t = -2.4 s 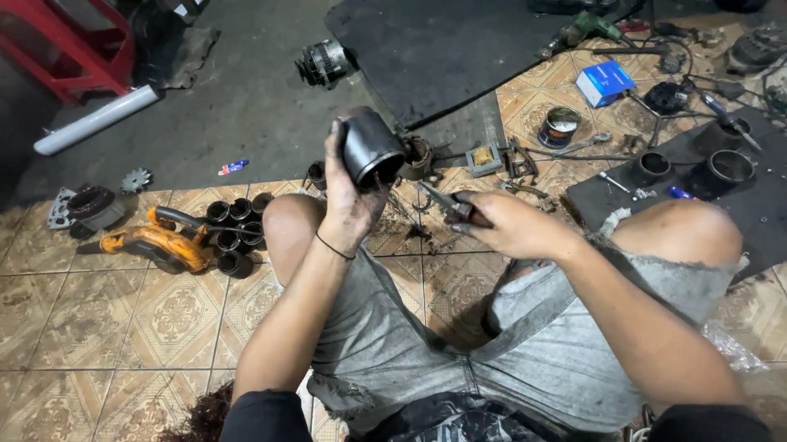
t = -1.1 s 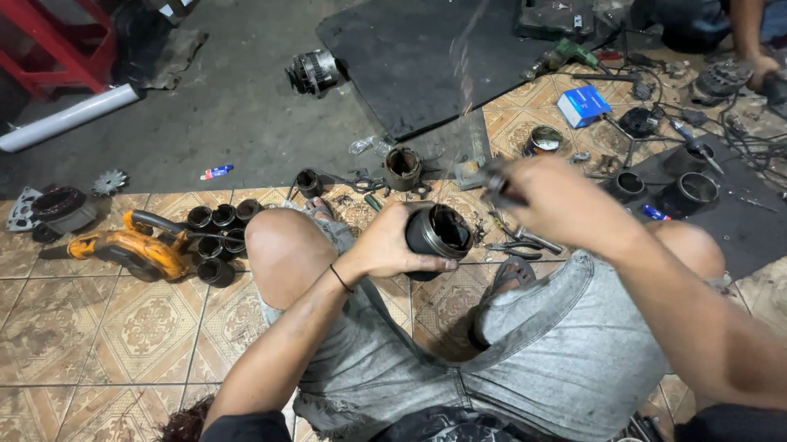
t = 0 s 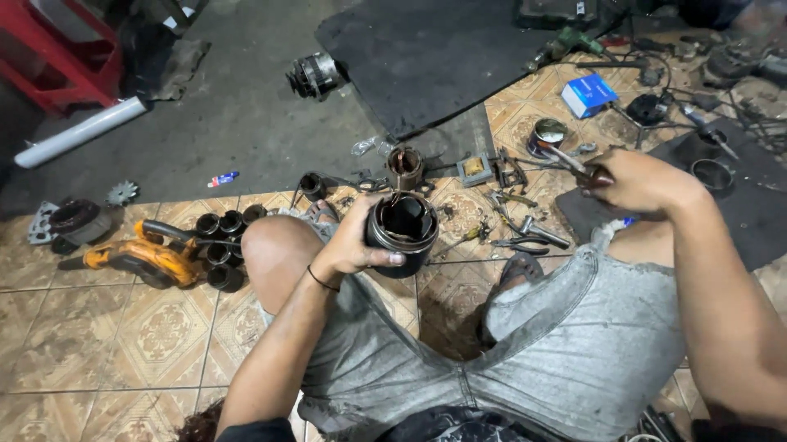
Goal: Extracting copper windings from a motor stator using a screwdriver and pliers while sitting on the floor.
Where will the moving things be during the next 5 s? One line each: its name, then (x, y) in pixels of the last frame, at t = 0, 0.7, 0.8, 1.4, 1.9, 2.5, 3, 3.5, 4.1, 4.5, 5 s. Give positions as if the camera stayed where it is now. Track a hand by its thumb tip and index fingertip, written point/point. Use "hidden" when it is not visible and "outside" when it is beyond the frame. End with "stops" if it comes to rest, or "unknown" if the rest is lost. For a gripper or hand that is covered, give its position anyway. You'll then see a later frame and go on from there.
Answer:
dark cylindrical motor stator housing: (401, 233) (410, 234) (410, 235) (429, 217) (427, 226) (408, 226) (418, 207) (416, 204) (413, 208) (413, 209) (419, 216)
long-nose pliers with red handles: (578, 168) (442, 189) (433, 193) (492, 189) (569, 183) (563, 213) (486, 219) (466, 220) (566, 220) (512, 228) (489, 204)
left hand: (401, 261)/(417, 207) (420, 261)/(421, 220) (420, 261)/(422, 220) (439, 251)/(421, 206) (428, 255)/(418, 199) (416, 259)/(413, 201) (433, 240)/(407, 179) (431, 236)/(402, 178) (427, 241)/(404, 181) (427, 244)/(418, 196) (435, 248)/(429, 209)
right hand: (601, 194)/(599, 201) (464, 206)/(450, 185) (464, 204)/(451, 177) (522, 205)/(530, 188) (606, 200)/(603, 199) (596, 235)/(605, 236) (488, 247)/(499, 248) (470, 248)/(477, 254) (586, 235)/(590, 248) (517, 248)/(517, 220) (496, 221)/(496, 194)

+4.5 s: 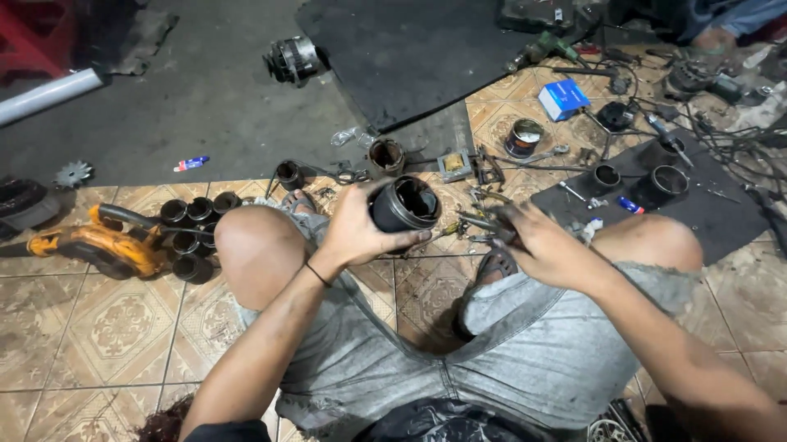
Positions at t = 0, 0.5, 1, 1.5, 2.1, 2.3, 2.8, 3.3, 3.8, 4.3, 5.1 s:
dark cylindrical motor stator housing: (405, 205) (410, 212) (411, 218) (381, 214) (397, 239) (399, 241) (407, 241) (409, 244) (402, 228) (351, 158) (320, 151)
long-nose pliers with red handles: (497, 227) (475, 203) (455, 223) (500, 230) (466, 246) hidden hidden hidden (458, 261) (396, 237) (499, 199)
left hand: (418, 240)/(409, 192) (426, 245)/(420, 206) (418, 258)/(416, 199) (407, 251)/(390, 177) (402, 291)/(401, 203) (402, 298)/(406, 204) (412, 297)/(412, 206) (416, 301)/(419, 206) (421, 285)/(414, 194) (308, 131)/(336, 141) (275, 126)/(317, 134)
right hand: (502, 247)/(501, 219) (481, 220)/(481, 194) (491, 232)/(487, 220) (544, 251)/(532, 237) (453, 268)/(448, 259) (446, 275)/(436, 267) (440, 282)/(430, 268) (432, 283)/(426, 258) (430, 273)/(431, 253) (391, 265)/(393, 247) (501, 222)/(497, 194)

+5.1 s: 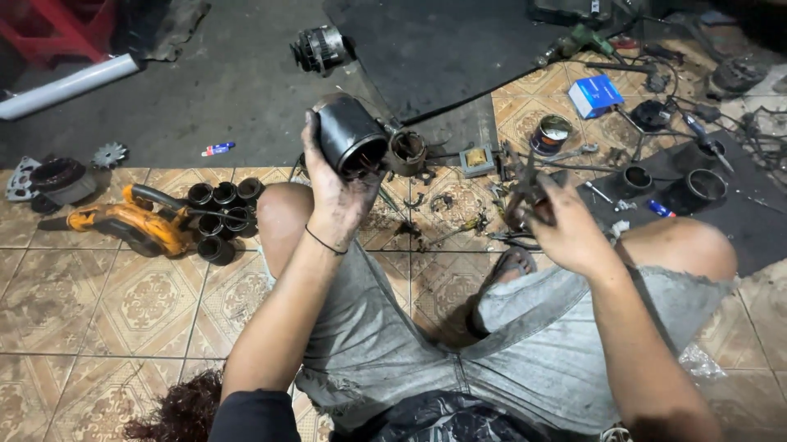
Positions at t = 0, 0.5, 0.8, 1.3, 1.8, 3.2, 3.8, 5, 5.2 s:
dark cylindrical motor stator housing: (349, 136) (387, 144) (400, 148) (403, 155) (411, 154) (439, 189) (446, 191) (441, 195) (435, 192)
long-nose pliers with red handles: (526, 194) (431, 223) (431, 226) (441, 226) (437, 217) (565, 198) (507, 193) (550, 239) (513, 228)
left hand: (308, 109)/(348, 120) (350, 116)/(377, 125) (363, 123)/(390, 132) (365, 128)/(393, 135) (382, 133)/(407, 136) (464, 226)/(423, 156) (470, 222)/(427, 152) (454, 228)/(431, 173) (455, 225)/(433, 177)
right hand: (527, 217)/(524, 189) (445, 250)/(432, 222) (432, 251)/(422, 231) (449, 256)/(435, 236) (429, 231)/(429, 220) (586, 232)/(597, 200) (524, 211)/(551, 194) (557, 262)/(552, 246) (512, 254)/(524, 251)

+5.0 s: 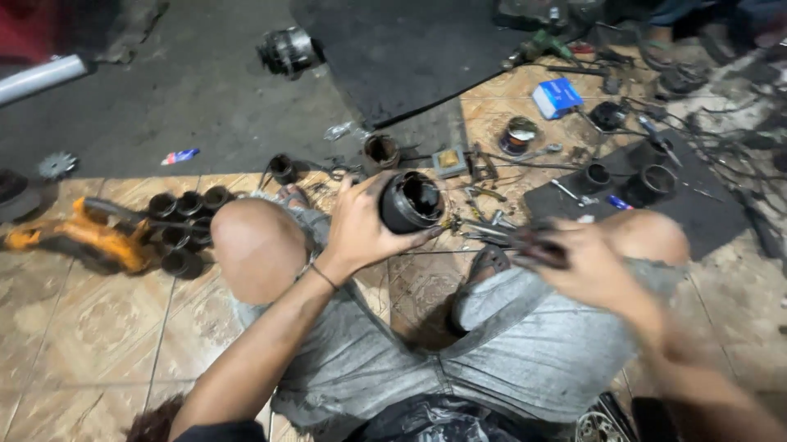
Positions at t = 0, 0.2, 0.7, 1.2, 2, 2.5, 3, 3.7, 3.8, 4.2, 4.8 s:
dark cylindrical motor stator housing: (412, 203) (406, 199) (408, 203) (410, 207) (413, 208) (412, 205) (417, 207) (419, 207) (420, 209) (418, 211) (417, 224)
long-nose pliers with red handles: (519, 242) (483, 233) (486, 240) (478, 246) (482, 252) (480, 254) (496, 241) (479, 226) (478, 225) (482, 230) (470, 248)
left hand: (427, 236)/(401, 180) (428, 232)/(404, 184) (426, 236)/(407, 185) (427, 235)/(404, 186) (432, 233)/(405, 186) (429, 231)/(403, 180) (435, 239)/(409, 186) (438, 242)/(414, 191) (438, 243)/(414, 193) (437, 248)/(418, 192) (435, 264)/(424, 192)
right hand: (526, 264)/(521, 249) (484, 259)/(495, 254) (484, 260)/(499, 266) (491, 267)/(493, 274) (494, 271)/(496, 274) (488, 271)/(494, 273) (497, 259)/(496, 262) (478, 233)/(485, 236) (474, 232)/(481, 234) (489, 249)/(496, 249) (504, 293)/(507, 264)

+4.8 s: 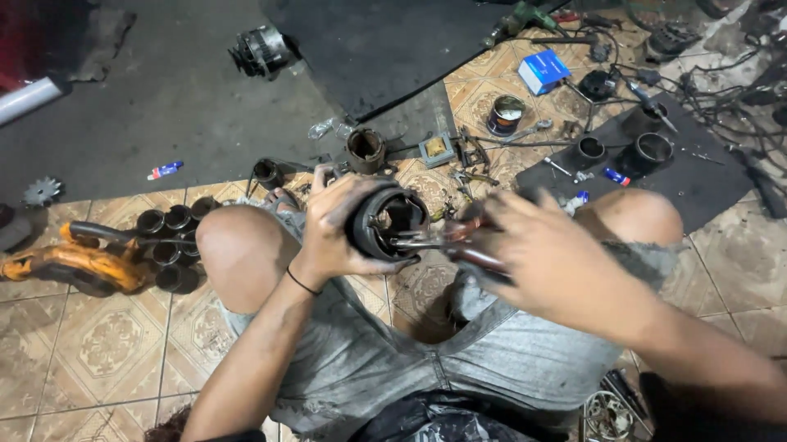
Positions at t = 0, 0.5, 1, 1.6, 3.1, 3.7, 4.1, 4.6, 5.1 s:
dark cylindrical motor stator housing: (387, 223) (369, 227) (375, 237) (364, 197) (362, 182) (387, 189) (398, 202) (392, 206) (394, 208)
long-nose pliers with red handles: (449, 242) (445, 251) (466, 251) (443, 242) (510, 246) (464, 196) (458, 213) (443, 216) (442, 215)
left hand: (409, 262)/(392, 189) (398, 279)/(376, 188) (391, 301)/(383, 191) (379, 231)/(363, 168) (397, 199)/(359, 155) (418, 221)/(379, 168) (418, 229)/(389, 180) (411, 232)/(383, 185) (413, 232)/(386, 186)
right hand: (486, 286)/(488, 255) (462, 276)/(454, 260) (441, 255)/(443, 247) (433, 242)/(447, 264) (533, 280)/(522, 260) (466, 213)/(469, 221) (458, 222)/(468, 236) (448, 234)/(445, 234) (447, 231)/(444, 234)

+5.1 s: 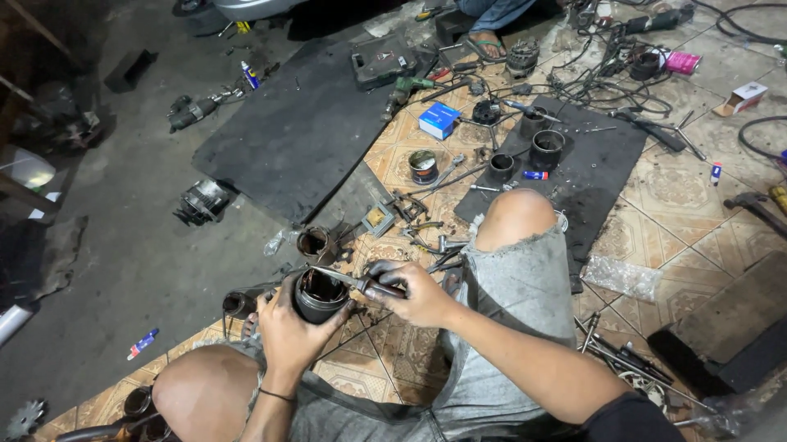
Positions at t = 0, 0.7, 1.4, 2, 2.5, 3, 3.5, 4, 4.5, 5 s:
dark cylindrical motor stator housing: (321, 295) (321, 296) (324, 296) (298, 299) (253, 299) (268, 305) (276, 308) (282, 310) (287, 309) (291, 309)
long-nose pliers with red handles: (362, 284) (364, 284) (430, 222) (456, 146) (508, 165) (422, 281) (426, 282) stops
left hand: (346, 308)/(307, 280) (348, 312)/(309, 283) (344, 320)/(307, 276) (321, 311)/(285, 284) (281, 303)/(235, 287) (297, 313)/(254, 292) (301, 318)/(263, 294) (307, 319)/(269, 294) (309, 323)/(272, 294) (314, 319)/(276, 295)
right hand: (371, 296)/(371, 299) (374, 297)/(371, 297) (433, 219)/(428, 217) (453, 132)/(450, 147) (504, 160)/(514, 174) (440, 278)/(446, 279) (446, 279)/(448, 276) stops

